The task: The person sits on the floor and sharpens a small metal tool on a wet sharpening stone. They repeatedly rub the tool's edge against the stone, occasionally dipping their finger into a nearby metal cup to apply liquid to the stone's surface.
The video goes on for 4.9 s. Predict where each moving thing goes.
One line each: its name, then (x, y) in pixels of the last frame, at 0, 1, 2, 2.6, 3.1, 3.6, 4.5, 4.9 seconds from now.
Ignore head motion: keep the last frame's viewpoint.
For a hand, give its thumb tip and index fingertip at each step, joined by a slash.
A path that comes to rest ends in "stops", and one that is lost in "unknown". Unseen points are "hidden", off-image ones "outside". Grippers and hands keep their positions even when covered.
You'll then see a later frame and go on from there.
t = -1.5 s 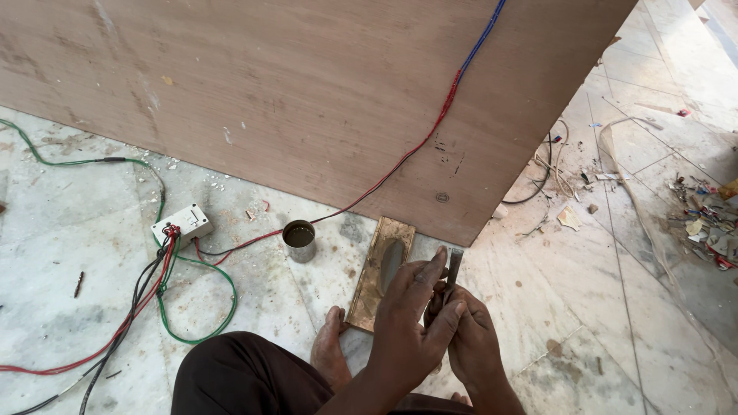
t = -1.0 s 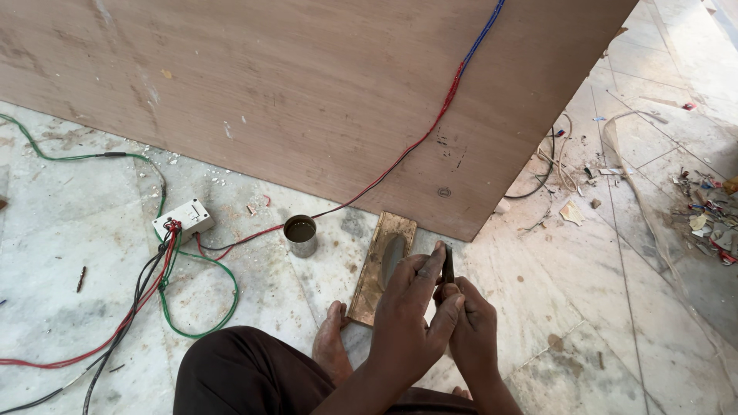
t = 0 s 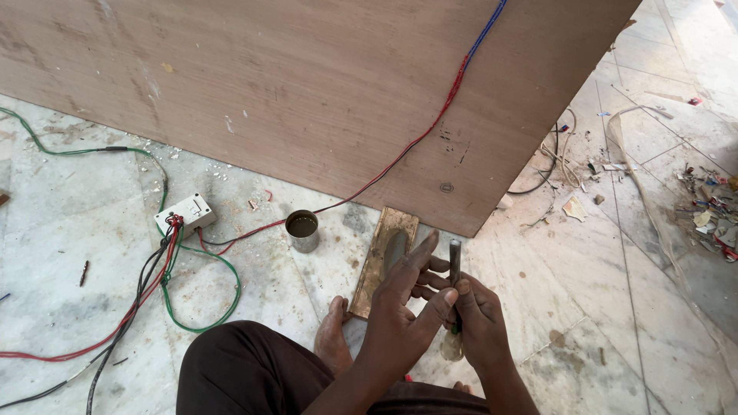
metal chisel with green and pale handle: (454, 297) (455, 294) (448, 303) (438, 300) (434, 305) (434, 304) (432, 305) (426, 303)
left hand: (455, 294)/(432, 234) (454, 298)/(438, 248) (374, 248)/(378, 236) (353, 269)/(362, 263) (354, 273)/(361, 269) (355, 278)/(362, 276) (392, 270)/(380, 276) (408, 277)/(416, 251)
right hand: (465, 282)/(435, 284) (452, 284)/(447, 294) (466, 285)/(441, 306) (453, 279)/(431, 298) (447, 284)/(428, 300) (447, 282)/(427, 300) (446, 284)/(426, 304) (442, 283)/(417, 304)

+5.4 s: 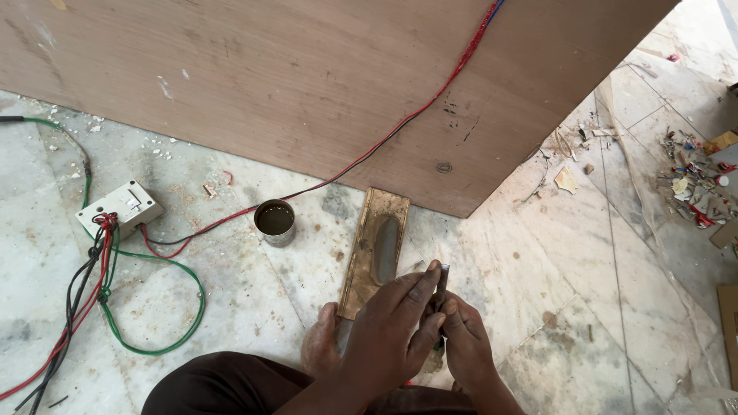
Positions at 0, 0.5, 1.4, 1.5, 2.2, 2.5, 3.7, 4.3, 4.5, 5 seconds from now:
metal chisel with green and pale handle: (438, 317) (438, 318) (440, 324) (438, 326) (429, 332) (429, 332) (419, 318) (429, 322) stops
left hand: (441, 318)/(434, 265) (438, 312)/(431, 266) (430, 313)/(425, 265) (429, 310)/(432, 274) (424, 305)/(433, 291) (421, 301)/(428, 291) (401, 277)/(397, 250) (352, 243)/(361, 240) (348, 254)/(355, 249) (345, 262)/(349, 255)
right hand: (451, 299)/(422, 306) (440, 300)/(427, 305) (460, 306)/(421, 302) (459, 309)/(418, 309) (450, 316)/(421, 338) (448, 314)/(418, 338) (425, 308)/(408, 328) (438, 297)/(417, 320) (439, 293)/(422, 319) (437, 291)/(415, 316)

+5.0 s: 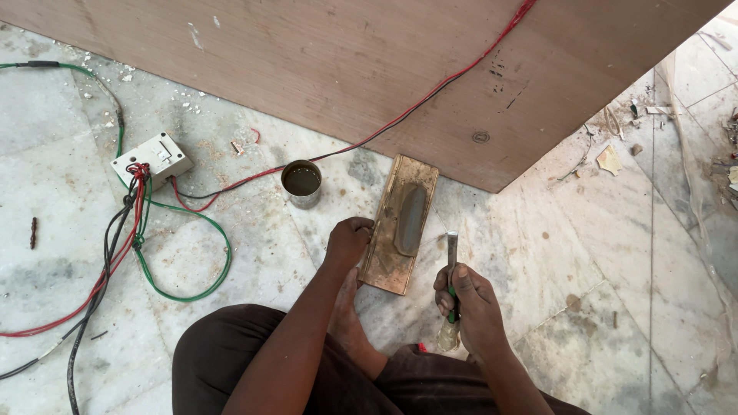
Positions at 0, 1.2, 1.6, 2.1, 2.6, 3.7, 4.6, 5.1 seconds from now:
metal chisel with green and pale handle: (452, 292) (450, 287) (453, 290) (414, 190) (359, 170) (466, 252) (453, 265) (421, 213)
left hand: (365, 230)/(369, 223) (366, 257)/(367, 259) (364, 256)/(366, 258) (425, 231)/(414, 221) (431, 233)/(417, 221) (436, 276)/(434, 237) (428, 282)/(435, 247) (424, 259)/(426, 235)
right hand: (464, 264)/(438, 288) (467, 266)/(440, 284) (474, 268)/(444, 288) (392, 199)/(386, 186) (339, 184)/(341, 183) (445, 243)/(441, 232) (438, 262)/(439, 243) (407, 216)/(397, 193)

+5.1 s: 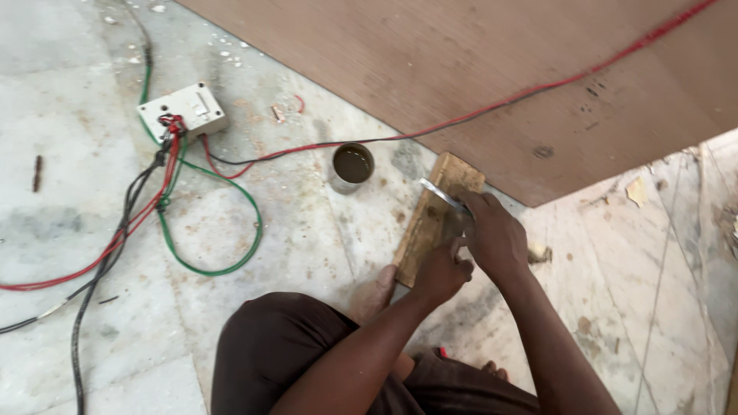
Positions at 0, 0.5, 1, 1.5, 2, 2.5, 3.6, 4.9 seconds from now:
metal chisel with green and pale handle: (484, 221) (407, 167) (440, 200) (515, 270) (502, 278) (493, 278) (523, 255) (521, 249)
left hand: (468, 265)/(468, 239) (486, 259)/(472, 244) (477, 262)/(470, 250) (481, 287)/(481, 249) (477, 289)/(476, 256) (476, 290)/(472, 256) (464, 285)/(457, 241) (453, 280)/(452, 228)
right hand: (468, 221)/(460, 195) (381, 167)/(373, 165) (418, 199)/(413, 183) (496, 259)/(492, 241) (485, 270)/(484, 251) (480, 271)/(483, 252) (503, 254)/(472, 232) (482, 239)/(460, 225)

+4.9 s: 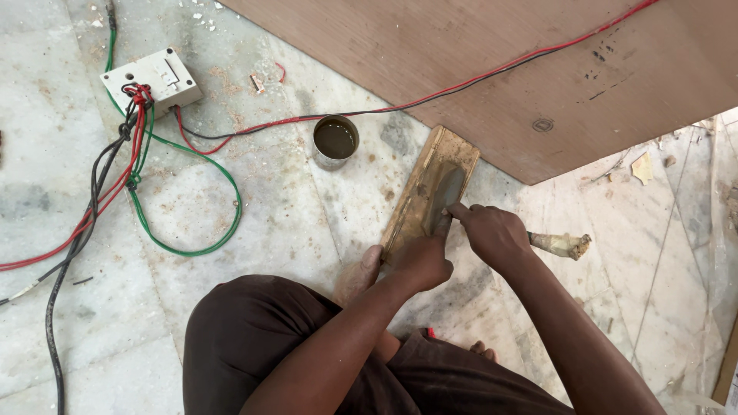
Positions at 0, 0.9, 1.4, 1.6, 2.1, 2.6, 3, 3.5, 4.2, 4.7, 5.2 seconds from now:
metal chisel with green and pale handle: (514, 234) (517, 231) (519, 220) (518, 218) (515, 226) (515, 228) (517, 221) stops
left hand: (442, 266)/(443, 211) (446, 256)/(443, 233) (445, 259)/(445, 230) (444, 255)/(440, 215) (428, 253)/(443, 207) (436, 261)/(439, 208) (435, 262)/(439, 209) (441, 260)/(440, 208) (437, 255)/(441, 202) (433, 253)/(443, 199) (434, 259)/(442, 208)
right hand: (473, 223)/(452, 208) (474, 226)/(451, 212) (475, 222)/(463, 213) (470, 220)/(459, 211) (465, 222)/(463, 213) (468, 222)/(468, 217) (468, 216)/(462, 211) (472, 215)/(473, 216) stops

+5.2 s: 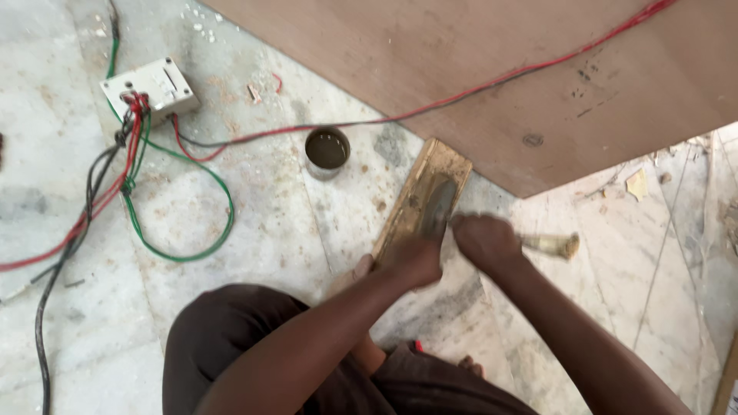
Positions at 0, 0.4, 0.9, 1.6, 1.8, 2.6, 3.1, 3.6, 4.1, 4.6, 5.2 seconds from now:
metal chisel with green and pale handle: (509, 237) (505, 252) (509, 234) (508, 233) (507, 251) (512, 239) (510, 254) (510, 244) stops
left hand: (427, 272)/(438, 222) (423, 271)/(442, 221) (430, 262)/(438, 229) (425, 252)/(443, 207) (418, 277)/(435, 240) (429, 261)/(428, 255) (426, 273)/(449, 229) (433, 258)/(436, 245) (430, 262)/(423, 254) (434, 254)/(445, 222) (438, 248)/(444, 229)
right hand: (463, 229)/(465, 227) (463, 243)/(465, 239) (464, 224)/(469, 225) (469, 225)/(471, 222) (466, 244)/(468, 241) (465, 226)/(471, 226) (468, 245)/(471, 244) (466, 238)/(469, 238) (469, 238)/(471, 236) (467, 239)/(470, 239) (473, 232)/(475, 228)

